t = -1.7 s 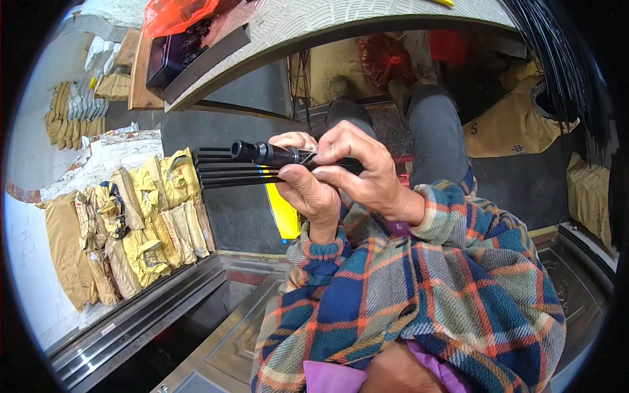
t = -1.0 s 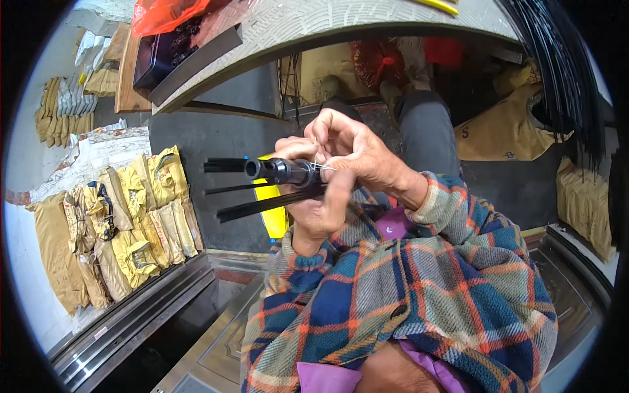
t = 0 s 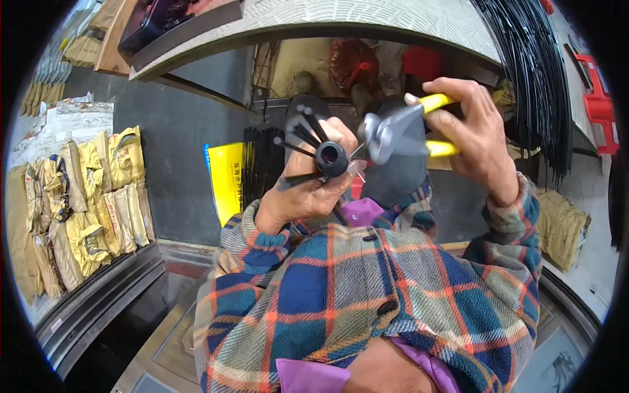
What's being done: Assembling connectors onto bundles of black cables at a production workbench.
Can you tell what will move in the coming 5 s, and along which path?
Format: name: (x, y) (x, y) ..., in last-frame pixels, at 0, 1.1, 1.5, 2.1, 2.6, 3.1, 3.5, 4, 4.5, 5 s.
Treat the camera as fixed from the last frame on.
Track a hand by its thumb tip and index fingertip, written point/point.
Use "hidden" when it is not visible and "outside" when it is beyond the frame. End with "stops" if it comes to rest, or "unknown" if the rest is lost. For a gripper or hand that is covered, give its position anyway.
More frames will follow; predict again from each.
yellow-handled pliers: (405, 130) (410, 151) (414, 162) (413, 191) (411, 192) (400, 169) (392, 148) (372, 156) (392, 129) (396, 123)
black rod bundle with tubular connector: (324, 162) (332, 151) (350, 164) (326, 192) (324, 188) (324, 183) (319, 161) (309, 157) (287, 167) (285, 165)
left hand: (360, 166)/(350, 152) (362, 157)/(348, 143) (365, 170)/(359, 138) (372, 230)/(377, 167) (370, 222)/(377, 165) (376, 214)/(373, 153) (374, 189)/(355, 133) (363, 181)/(326, 98) (328, 163)/(285, 89) (330, 162)/(291, 83)
right hand: (438, 125)/(423, 109) (432, 127)/(428, 118) (440, 154)/(439, 154) (432, 207)/(436, 170) (435, 227)/(430, 170) (429, 186)/(417, 160) (438, 162)/(418, 137) (380, 167)/(380, 157) (380, 110)/(351, 93) (390, 99)/(363, 84)

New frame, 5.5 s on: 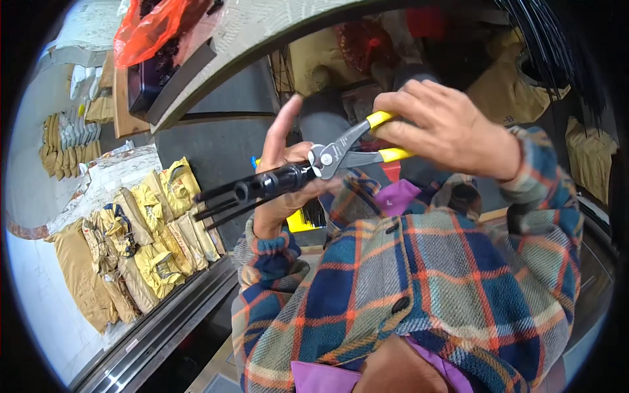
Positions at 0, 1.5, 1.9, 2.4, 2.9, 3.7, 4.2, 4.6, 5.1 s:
yellow-handled pliers: (362, 143) (382, 147) (349, 164) (351, 132) (329, 89) (263, 86) (270, 150) (267, 144) (253, 133)
black rod bundle with tubular connector: (283, 183) (289, 169) (275, 131) (267, 155) (253, 136) (247, 190) (260, 225) (256, 217) (247, 207)
left hand: (344, 180)/(294, 102) (267, 189)/(321, 121) (252, 139)/(314, 118) (248, 168)/(295, 134) (229, 148)/(270, 107) (271, 177)/(275, 165) (291, 225)/(296, 202) (287, 207)/(295, 192) (283, 194)/(279, 189)
right hand: (400, 143)/(385, 124) (427, 172)/(417, 152) (373, 183)/(366, 192) (383, 150)/(351, 113) (346, 116)/(355, 103) (289, 140)/(286, 120) (312, 179)/(300, 162) (311, 178)/(302, 160) (288, 164)/(283, 149)

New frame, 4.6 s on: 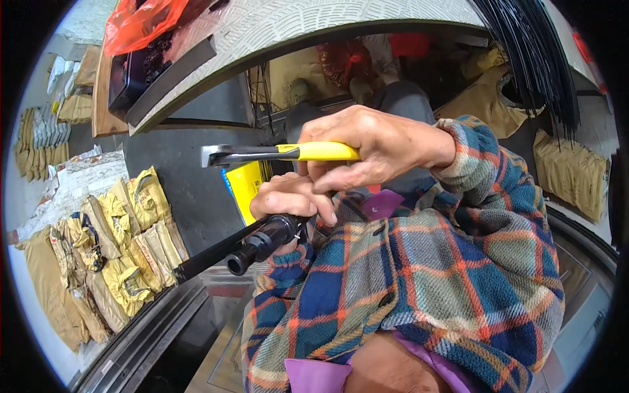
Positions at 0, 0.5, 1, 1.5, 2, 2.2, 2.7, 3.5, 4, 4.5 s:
yellow-handled pliers: (280, 153) (261, 141) (292, 13) outside outside outside (379, 75) (430, 98) (432, 105) (431, 100)
black rod bundle with tubular connector: (270, 232) (254, 221) (261, 176) (272, 125) (267, 131) (264, 147) (303, 166) (347, 144) (362, 137) (370, 147)
left hand: (305, 220)/(311, 205) (291, 208)/(289, 202) (261, 176)/(294, 159) (245, 134)/(288, 123) (243, 141)/(282, 125) (242, 157)/(281, 137) (288, 184)/(323, 143) (347, 167)/(366, 140) (361, 158)/(361, 128) (373, 175)/(355, 132)
right hand: (327, 191)/(317, 173) (299, 176)/(293, 160) (296, 45)/(300, 38) outside outside outside (335, 161)/(334, 147) (379, 156)/(383, 148) (382, 151)/(386, 146) (387, 140)/(391, 139)

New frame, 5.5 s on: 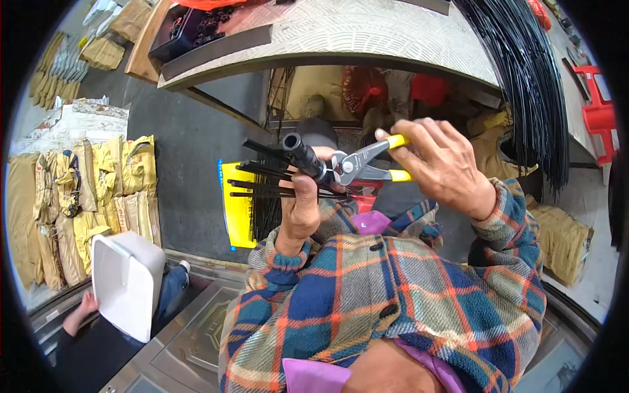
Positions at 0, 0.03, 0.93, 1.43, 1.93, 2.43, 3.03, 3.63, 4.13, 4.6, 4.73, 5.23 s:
yellow-handled pliers: (378, 161) (378, 159) (374, 166) (392, 174) (371, 174) (329, 180) (343, 192) (360, 195) (357, 190) (358, 197) (363, 193) (370, 165)
black rod bundle with tubular connector: (305, 172) (305, 171) (300, 175) (308, 183) (298, 176) (261, 196) (276, 210) (295, 227) (302, 223) (274, 206) (279, 201) (327, 154)
left hand: (299, 178)/(334, 155) (298, 178)/(334, 155) (290, 179)/(336, 150) (307, 196)/(341, 168) (293, 185)/(332, 163) (288, 240)/(287, 173) (318, 239)/(298, 189) (342, 246)/(316, 208) (348, 238)/(319, 199) (260, 226)/(315, 176) (265, 222)/(321, 180) (328, 168)/(328, 147)
right hand: (408, 159)/(392, 140) (407, 155)/(388, 134) (415, 180)/(394, 167) (431, 193)/(412, 183) (417, 182)/(392, 167) (357, 181)/(349, 164) (372, 195)/(359, 175) (384, 193)/(373, 176) (383, 184)/(366, 168) (391, 213)/(376, 200) (395, 209)/(380, 195) (407, 168)/(379, 159)

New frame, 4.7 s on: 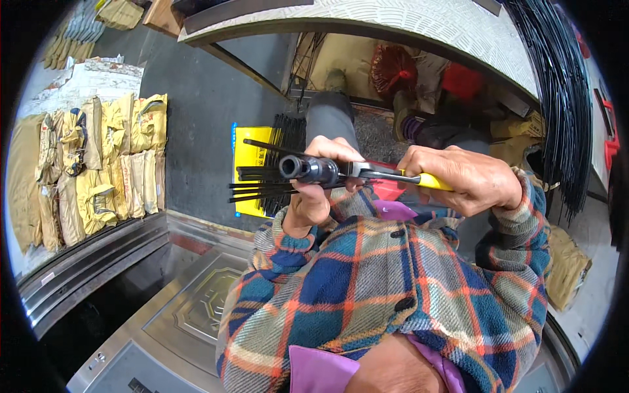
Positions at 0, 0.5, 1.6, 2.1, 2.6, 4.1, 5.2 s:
yellow-handled pliers: (401, 177) (413, 146) (466, 32) stops
black rod bundle with tubular connector: (310, 173) (364, 128) (485, 142) (425, 150) (450, 152) (358, 104) (478, 98)
black ring connector: hidden hidden hidden hidden hidden outside (494, 76)
left hand: (293, 195)/(357, 155) (364, 143)/(365, 120) (384, 97)/(409, 124) (423, 139)/(422, 123) (444, 144)/(445, 113) (369, 112)/(366, 96) (489, 108)/(487, 86)
right hand: (429, 199)/(417, 182) (446, 158)/(421, 143) (525, 151)/(510, 141) (380, 162)/(372, 125) (467, 145)/(448, 99) outside (502, 119)/(505, 79)

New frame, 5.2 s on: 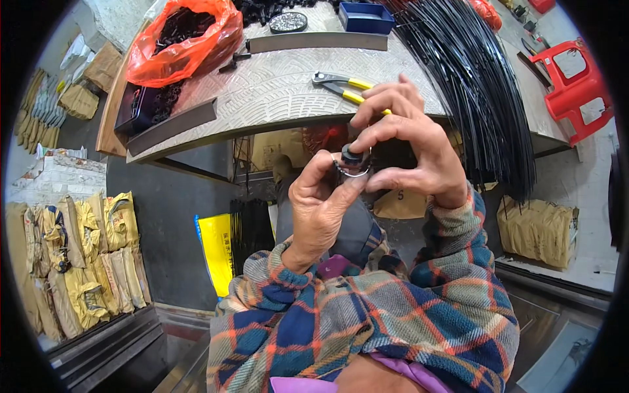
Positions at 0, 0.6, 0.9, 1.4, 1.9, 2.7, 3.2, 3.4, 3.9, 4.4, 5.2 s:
yellow-handled pliers: (349, 88) (349, 88) (349, 88) (349, 88) (349, 88) (349, 88) (349, 88) (349, 88) (349, 88) (349, 88) (352, 177)
black rod bundle with tubular connector: (349, 177) (340, 201) (338, 209) (316, 237) (303, 252) (310, 243) (295, 241) (300, 246) (299, 251) (306, 258) (282, 254)
black ring connector: (352, 155) (342, 174) (335, 179) (310, 221) (293, 249) (288, 232) (257, 248) (276, 250) (281, 257) (288, 257) (267, 242)
left hand: (362, 180)/(356, 161) (347, 197)/(335, 162) (331, 200)/(322, 168) (309, 243)/(310, 211) (293, 265)/(293, 239) (287, 241)/(280, 218) (271, 256)/(265, 216) (294, 257)/(283, 218) (307, 258)/(290, 234) (320, 271)/(306, 247) (264, 258)/(290, 232)
right hand: (368, 191)/(364, 151) (348, 182)/(351, 173) (351, 193)/(341, 165) (313, 250)/(327, 224) (311, 261)/(308, 237) (302, 238)/(304, 219) (303, 234)/(303, 216) (299, 239)/(292, 228) (304, 244)/(292, 236) (311, 248)/(306, 241) (363, 203)/(351, 194)

